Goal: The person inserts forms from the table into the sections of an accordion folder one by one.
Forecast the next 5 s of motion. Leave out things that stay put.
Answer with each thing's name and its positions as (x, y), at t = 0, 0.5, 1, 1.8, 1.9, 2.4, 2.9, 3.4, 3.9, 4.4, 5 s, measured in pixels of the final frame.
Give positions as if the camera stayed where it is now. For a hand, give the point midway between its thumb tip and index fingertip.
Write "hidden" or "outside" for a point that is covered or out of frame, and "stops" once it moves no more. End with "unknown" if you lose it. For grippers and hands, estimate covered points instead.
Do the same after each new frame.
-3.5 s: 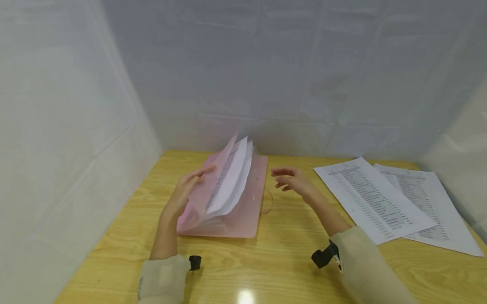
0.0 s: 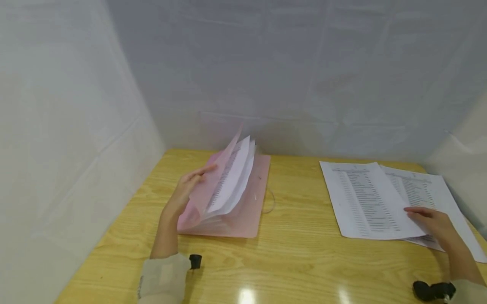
printed white form: (365, 200) (359, 201) (355, 198) (348, 191) (348, 191) (337, 191) (328, 189) (318, 187) (309, 182) (300, 183) (294, 185)
right hand: (395, 209) (381, 212) unknown

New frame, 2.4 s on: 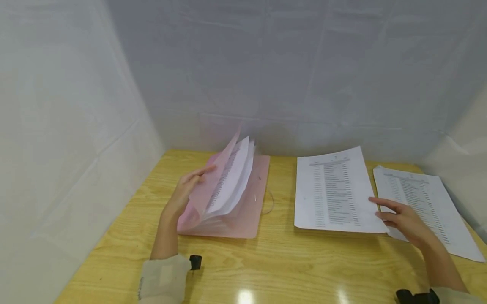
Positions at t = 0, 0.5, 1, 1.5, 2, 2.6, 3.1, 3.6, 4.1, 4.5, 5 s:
printed white form: (335, 191) (326, 189) (317, 187) (307, 182) (299, 183) (292, 185) (286, 184) (278, 182) (274, 182) (270, 184) (265, 184)
right hand: (361, 203) (353, 200) (344, 198) (335, 193) (326, 192) (319, 193) (312, 190) (305, 189) (300, 189) (297, 192) (290, 193)

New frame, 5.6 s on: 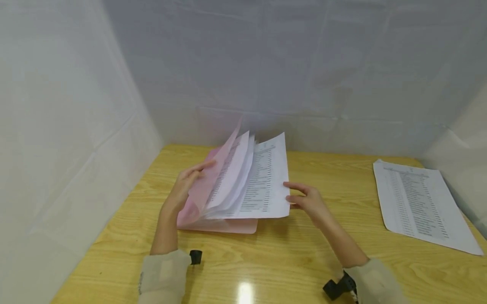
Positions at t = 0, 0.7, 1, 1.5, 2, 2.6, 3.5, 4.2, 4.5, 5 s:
printed white form: (259, 181) (256, 182) (254, 183) (255, 184) (253, 185) (250, 186) stops
right hand: (278, 189) (270, 191) (266, 191) (258, 191) (253, 191) (246, 190) (242, 191) (247, 188) (263, 184) (300, 177)

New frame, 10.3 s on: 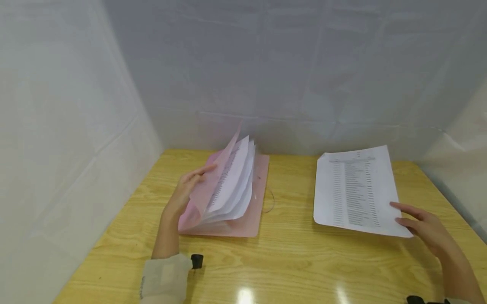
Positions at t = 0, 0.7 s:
printed white form with folded corner: (357, 191) (337, 189)
right hand: (379, 207) (361, 203)

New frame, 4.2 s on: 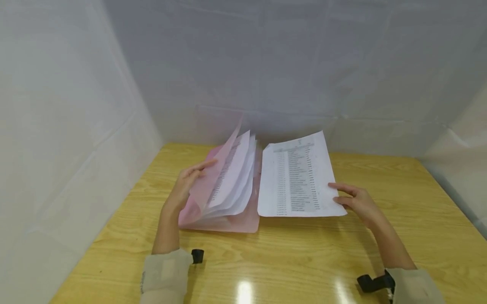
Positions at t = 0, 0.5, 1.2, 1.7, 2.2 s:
printed white form with folded corner: (298, 178) (299, 178) (298, 178) (292, 178) (283, 179)
right hand: (322, 189) (323, 188) (322, 188) (315, 188) (308, 188)

